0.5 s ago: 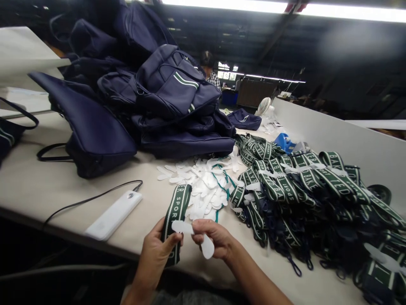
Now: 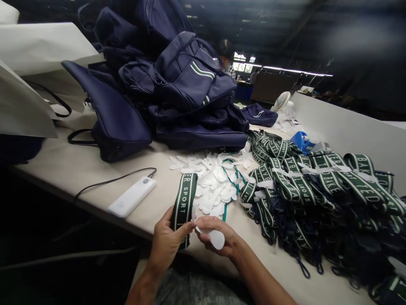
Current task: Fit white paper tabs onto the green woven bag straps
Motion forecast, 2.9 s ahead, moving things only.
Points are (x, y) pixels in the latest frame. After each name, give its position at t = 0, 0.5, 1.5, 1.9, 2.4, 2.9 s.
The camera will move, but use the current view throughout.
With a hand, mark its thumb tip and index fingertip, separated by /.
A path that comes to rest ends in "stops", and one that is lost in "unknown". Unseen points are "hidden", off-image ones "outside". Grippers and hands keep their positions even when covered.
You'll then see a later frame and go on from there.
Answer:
green woven strap with white lettering: (185, 208) (183, 208) (170, 193) (170, 201) (169, 207) (193, 220)
white paper tab: (210, 234) (197, 228) (282, 172) (198, 216) (201, 200) (180, 207)
left hand: (197, 220)/(189, 213) (196, 217)/(188, 211) (182, 196)/(176, 196) (172, 204)/(177, 205) (171, 213)/(177, 212) (194, 219)/(191, 216)
right hand: (197, 223)/(196, 230) (192, 216)/(193, 211) (267, 178)/(268, 177) (205, 201)/(204, 205) (205, 197)/(204, 199) (196, 207)/(197, 212)

